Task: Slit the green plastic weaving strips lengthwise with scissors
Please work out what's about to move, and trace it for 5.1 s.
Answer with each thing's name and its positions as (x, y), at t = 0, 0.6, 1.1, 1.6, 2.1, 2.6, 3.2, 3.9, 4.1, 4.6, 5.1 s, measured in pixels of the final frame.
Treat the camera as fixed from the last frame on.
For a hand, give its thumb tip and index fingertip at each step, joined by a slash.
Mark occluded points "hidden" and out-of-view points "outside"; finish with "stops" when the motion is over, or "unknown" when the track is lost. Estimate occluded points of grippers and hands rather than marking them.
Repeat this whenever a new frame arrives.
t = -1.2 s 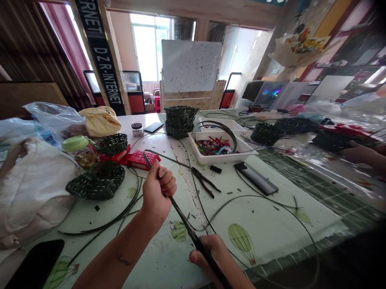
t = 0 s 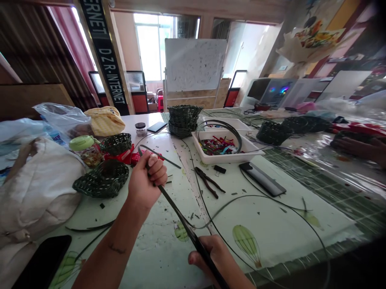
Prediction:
long green plastic weaving strip: (163, 191) (173, 201) (172, 197) (179, 204) (178, 202) (171, 197) (173, 199) (180, 205) (179, 204) (167, 194) (174, 201)
left hand: (150, 151)/(148, 164) (162, 159)/(160, 176) (158, 157)/(159, 172) (166, 162)/(169, 180) (168, 163)/(168, 177) (158, 158)/(157, 173) (162, 160)/(160, 176) (167, 163)/(168, 181) (168, 164)/(168, 181) (155, 155)/(152, 170) (162, 161)/(160, 176)

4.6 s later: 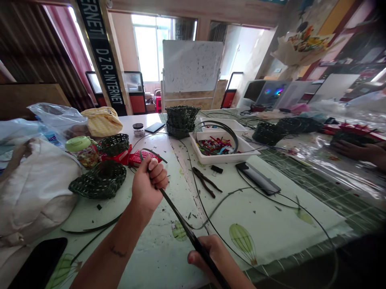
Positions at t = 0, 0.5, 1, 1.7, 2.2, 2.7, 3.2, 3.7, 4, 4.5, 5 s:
long green plastic weaving strip: (164, 193) (171, 200) (175, 202) (168, 195) (174, 201) (174, 200) (180, 206) (165, 193) (171, 199) (172, 200) (177, 205)
left hand: (153, 155)/(150, 170) (159, 161)/(158, 176) (164, 163)/(163, 178) (160, 159)/(159, 171) (164, 162)/(162, 178) (163, 163)/(162, 178) (168, 165)/(167, 182) (157, 159)/(155, 170) (160, 160)/(158, 175) (161, 162)/(159, 177) (166, 164)/(166, 181)

